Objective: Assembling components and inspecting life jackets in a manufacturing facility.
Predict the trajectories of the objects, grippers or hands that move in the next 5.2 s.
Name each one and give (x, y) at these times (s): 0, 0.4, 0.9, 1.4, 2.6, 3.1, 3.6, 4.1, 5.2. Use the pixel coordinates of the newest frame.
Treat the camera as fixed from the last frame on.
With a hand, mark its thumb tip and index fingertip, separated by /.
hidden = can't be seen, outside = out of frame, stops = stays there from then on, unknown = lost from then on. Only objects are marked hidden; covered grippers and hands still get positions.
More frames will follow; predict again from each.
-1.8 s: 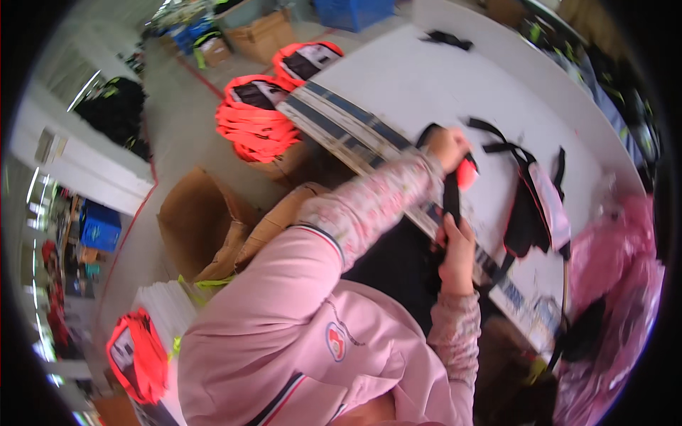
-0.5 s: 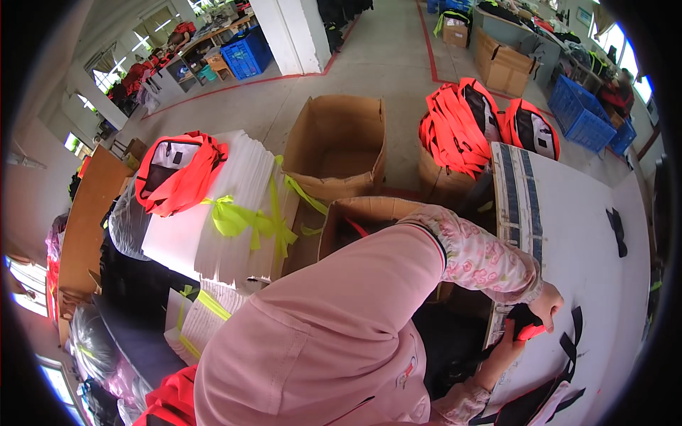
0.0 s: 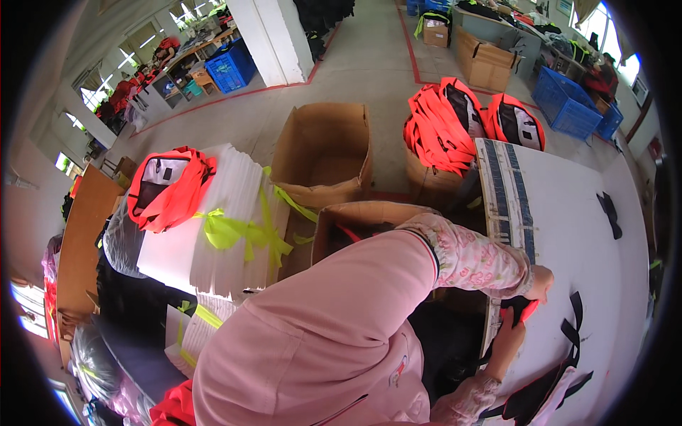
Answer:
black and orange padded strap: (520, 309) (531, 281) (547, 315) (533, 295) hidden hidden hidden hidden hidden
black and orange padded strap: (556, 394) (556, 394) (556, 394) (556, 394) (556, 394) (574, 404) (530, 338) (530, 335) (535, 348)
left hand: (541, 307)/(540, 295) (551, 266)/(547, 257) (552, 288)/(539, 299) (550, 255)/(543, 260) (453, 263)/(450, 264) (496, 304)/(497, 303) (485, 343)/(507, 334) (485, 337)/(503, 336) (520, 329)/(518, 342)
right hand: (513, 309)/(506, 319) (518, 300)/(519, 302) (539, 333)/(528, 326) (518, 323)/(503, 327) (529, 415)/(539, 414) (562, 419)/(559, 420) (490, 351)/(512, 355) (489, 352)/(500, 349) (520, 358)/(521, 359)

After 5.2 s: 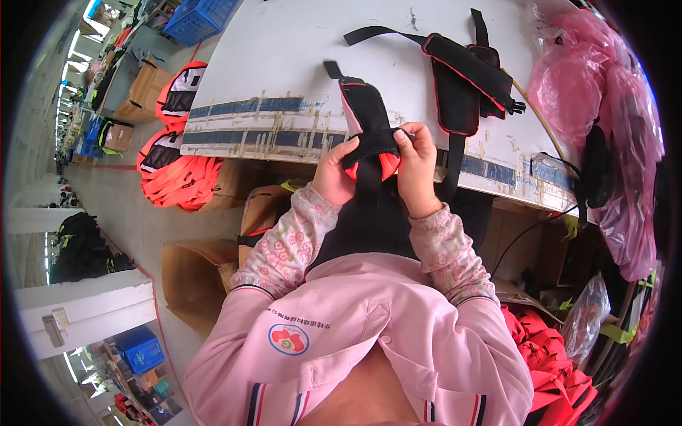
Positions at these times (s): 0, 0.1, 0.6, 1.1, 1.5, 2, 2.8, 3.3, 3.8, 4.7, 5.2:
black and orange padded strap: (369, 128) (369, 131) (378, 129) (378, 144) (384, 132) (380, 136) (373, 145) (371, 146) (346, 126) (266, 146) (347, 123)
left hand: (351, 140)/(371, 138) (350, 140)/(369, 140) (346, 144)/(366, 142) (342, 139)/(356, 134) (344, 153)/(348, 139) (345, 135)/(354, 137) (360, 131)/(362, 136) (360, 119)/(364, 128) (335, 93)/(325, 101) (284, 87)/(279, 98) (320, 110)/(321, 122)
right hand: (395, 133)/(398, 132) (398, 130)/(397, 131) (410, 120)/(404, 123) (403, 140)/(386, 145) (425, 127)/(395, 127) (415, 120)/(390, 128) (362, 161)/(379, 137) (361, 162)/(378, 136) (358, 154)/(369, 162) (334, 215)/(353, 214) (360, 133)/(353, 144)

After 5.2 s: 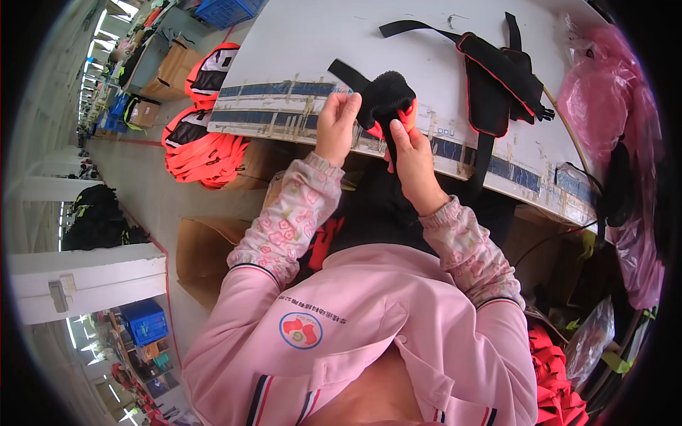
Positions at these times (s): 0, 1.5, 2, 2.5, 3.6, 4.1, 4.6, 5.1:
black and orange padded strap: (387, 103) (255, 223) hidden hidden hidden hidden hidden hidden
black and orange padded strap: (502, 72) (500, 65) (473, 54) (398, 114) (410, 112) (398, 104) (405, 112) (411, 113)
left hand: (356, 95)/(355, 107) (233, 196)/(223, 204) (299, 168)/(297, 167) (412, 163)/(410, 142) (390, 142)/(383, 122) (393, 131)/(404, 127) (391, 117)/(406, 122) (380, 128)/(401, 128)
right hand: (394, 121)/(385, 132) (504, 92)/(514, 74) (496, 77)/(494, 76) (421, 174)/(424, 145) (428, 134)/(426, 132) (434, 135)/(437, 134) (435, 115)/(424, 112) (437, 126)/(440, 134)

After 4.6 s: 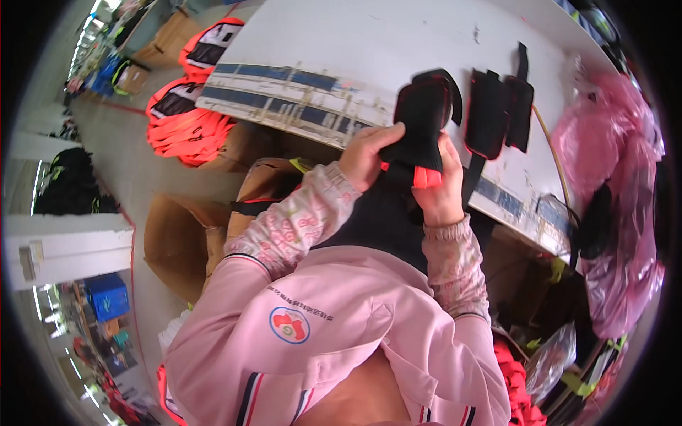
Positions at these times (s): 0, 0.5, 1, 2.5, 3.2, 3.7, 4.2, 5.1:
black and orange padded strap: (419, 128) (417, 127) (415, 141) (395, 130) (267, 93) (226, 205) hidden hidden
black and orange padded strap: (487, 115) (487, 115) (487, 115) (487, 115) (487, 115) (486, 106) (484, 112) (416, 140)
left hand: (398, 128)/(411, 135) (381, 135)/(401, 139) (376, 130)/(402, 135) (396, 113)/(391, 122) (246, 52)/(239, 64) (203, 176)/(193, 181) (302, 139)/(301, 129) (395, 207)/(411, 158)
right hand: (442, 134)/(432, 129) (440, 145)/(441, 152) (461, 140)/(445, 142) (378, 164)/(411, 137) (334, 223)/(358, 227) (460, 132)/(473, 120) (511, 140)/(511, 131) (402, 215)/(413, 184)

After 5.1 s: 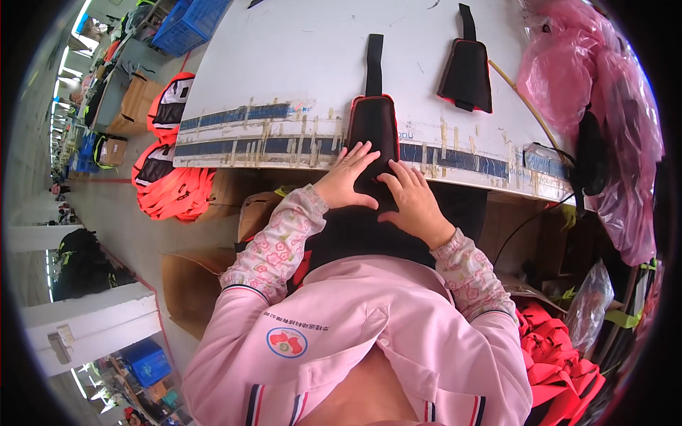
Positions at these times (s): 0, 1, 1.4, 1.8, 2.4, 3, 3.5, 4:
black and orange padded strap: (373, 136) (369, 135) (383, 141) (386, 138) (387, 141) (399, 122) (405, 137) (345, 124)
left hand: (376, 207)/(378, 154) (374, 177)/(373, 162) (359, 161)/(355, 149) (358, 157)/(370, 153) (356, 144)/(375, 145) (364, 142)/(378, 141) (361, 136)/(381, 136) (323, 116)/(337, 133)
right hand: (384, 213)/(385, 179) (388, 167)/(393, 162) (387, 161)/(391, 157) (393, 160)/(397, 153) (409, 140)/(404, 142) (430, 138)/(425, 147) (458, 121)/(431, 119) (367, 161)/(361, 148)

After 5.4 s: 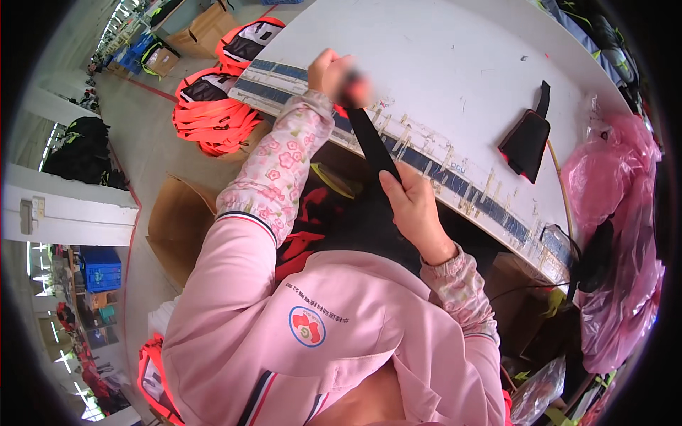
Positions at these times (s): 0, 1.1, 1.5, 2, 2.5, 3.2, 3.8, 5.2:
black and orange padded strap: (353, 92) (363, 152) (365, 141) (309, 130) hidden hidden hidden hidden
black and orange padded strap: (525, 145) (525, 145) (525, 145) (525, 145) (525, 145) (465, 149) (445, 164) (470, 171)
left hand: (351, 58)/(338, 66) (388, 137)/(378, 138) (380, 111)/(369, 113) (293, 76)/(281, 81) (246, 241)/(239, 240) (446, 188)/(453, 163) (419, 179)/(430, 163) (431, 174)/(439, 182)
right hand: (384, 178)/(392, 189) (363, 178)/(373, 196) (358, 184)/(375, 199) (361, 214)/(385, 224) (479, 150)/(485, 136) (475, 189)/(477, 185) (451, 194)/(453, 186) (481, 193)/(472, 172)

